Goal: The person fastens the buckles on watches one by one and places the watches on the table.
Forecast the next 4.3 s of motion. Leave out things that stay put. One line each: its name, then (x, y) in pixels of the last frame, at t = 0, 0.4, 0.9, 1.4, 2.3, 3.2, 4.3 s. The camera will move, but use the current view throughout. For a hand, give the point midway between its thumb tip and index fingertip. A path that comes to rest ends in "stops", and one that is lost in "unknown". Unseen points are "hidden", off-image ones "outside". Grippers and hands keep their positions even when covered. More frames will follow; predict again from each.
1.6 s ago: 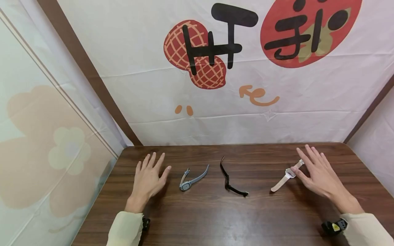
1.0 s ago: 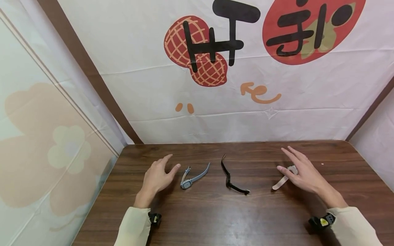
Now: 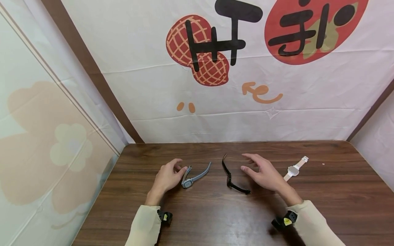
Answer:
light blue watch: (188, 182) (188, 182) (188, 182) (188, 182) (188, 182) (190, 181) (201, 175)
right hand: (234, 161) (219, 158) (210, 159) (203, 164) (202, 167) (195, 165) (211, 162)

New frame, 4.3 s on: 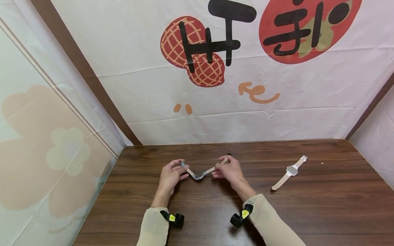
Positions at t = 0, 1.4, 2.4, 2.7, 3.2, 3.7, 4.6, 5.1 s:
light blue watch: (199, 177) (216, 165) (220, 171) (221, 173) (221, 174) stops
left hand: (178, 164) (191, 156) (199, 155) (201, 155) (204, 155) (208, 156) (208, 154) (211, 155)
right hand: (209, 163) (229, 155) (232, 153) (231, 152) (228, 152) (223, 155) (218, 161) (218, 161)

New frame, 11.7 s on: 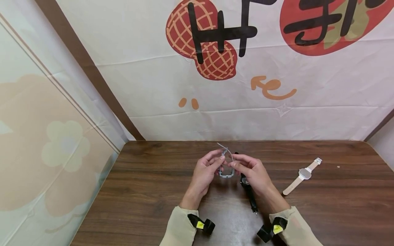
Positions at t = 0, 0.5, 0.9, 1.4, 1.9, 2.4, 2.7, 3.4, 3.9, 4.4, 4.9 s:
left hand: (217, 154) (218, 154) (216, 153) (219, 156) (220, 157) (219, 157) (219, 158) (221, 159) (222, 160) stops

